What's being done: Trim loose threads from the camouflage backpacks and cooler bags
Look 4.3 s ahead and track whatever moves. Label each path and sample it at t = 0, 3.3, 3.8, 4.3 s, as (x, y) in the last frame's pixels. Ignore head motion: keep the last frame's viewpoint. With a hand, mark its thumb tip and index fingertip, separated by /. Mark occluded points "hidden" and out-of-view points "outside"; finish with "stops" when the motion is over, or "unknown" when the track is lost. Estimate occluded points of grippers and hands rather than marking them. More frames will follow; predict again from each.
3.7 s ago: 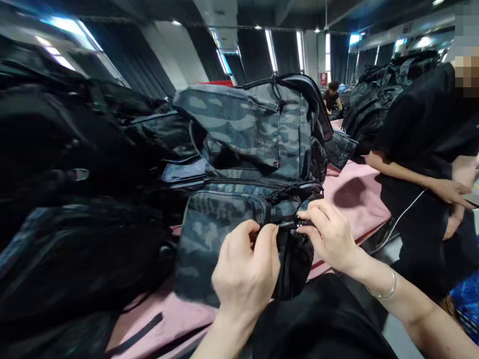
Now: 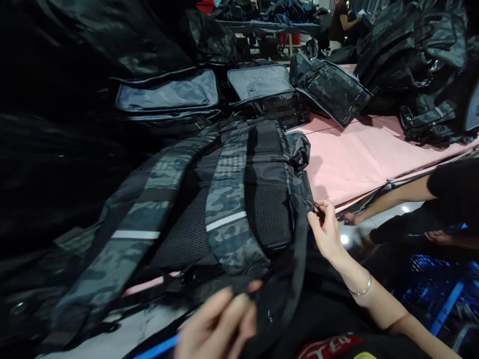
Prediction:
camouflage backpack: (206, 209) (305, 187) (307, 183) (306, 173)
thread snips with red ribbon: (319, 212) (366, 233) (375, 205) (381, 188)
right hand: (312, 214)/(316, 206) (347, 227)/(345, 208) unknown

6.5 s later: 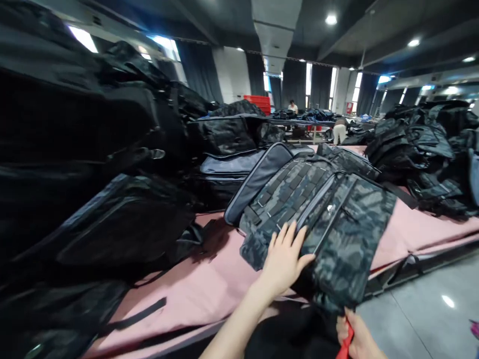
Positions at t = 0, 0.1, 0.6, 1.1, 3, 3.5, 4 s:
camouflage backpack: (318, 217) (315, 219) (307, 216) (312, 220) (333, 280) (334, 285) (314, 279)
thread snips with red ribbon: hidden (357, 306) (377, 299) (372, 298) hidden hidden hidden
left hand: (314, 257)/(310, 229) (306, 262)/(304, 237) (300, 270)/(298, 249) (309, 281)/(309, 267) (258, 228)/(253, 220) (251, 241)/(254, 235) (246, 218)/(247, 219)

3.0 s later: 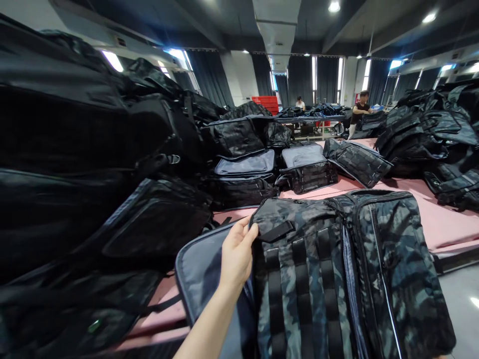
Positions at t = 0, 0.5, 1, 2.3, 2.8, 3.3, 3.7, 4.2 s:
camouflage backpack: (337, 274) (338, 280) (321, 272) (313, 252) (300, 245) (292, 253) (289, 249) (306, 238)
thread snips with red ribbon: hidden hidden hidden (414, 336) (398, 313) (377, 352) (361, 324) (373, 351)
left hand: (261, 225)/(258, 216) (256, 237)/(259, 231) (252, 214)/(253, 216) (323, 228)/(319, 233) (325, 317)/(325, 294) (323, 224)/(322, 226) (300, 318)/(302, 296) (300, 262)/(312, 255)

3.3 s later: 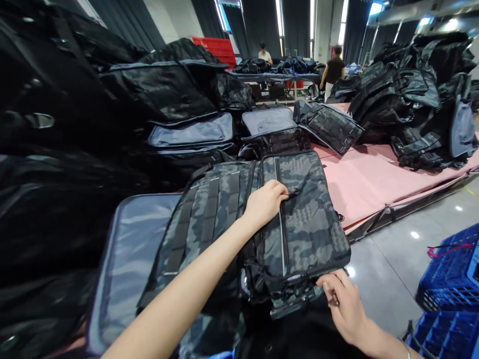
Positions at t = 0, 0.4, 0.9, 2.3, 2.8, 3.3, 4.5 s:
camouflage backpack: (251, 229) (245, 227) (267, 212) (284, 192) (292, 190) (291, 189) (295, 198)
thread snips with red ribbon: (335, 297) (322, 280) (332, 297) (360, 211) (337, 236) (309, 267) (357, 259)
left hand: (286, 196)/(287, 198) (259, 291)/(260, 271) (261, 237)/(274, 229) (237, 288)/(234, 293) (282, 278)/(288, 279) (296, 272)/(301, 297) (228, 267)/(235, 272)
right hand: (331, 292)/(317, 287) (320, 277)/(307, 271) (327, 292)/(317, 294) (355, 209)/(354, 212) unknown

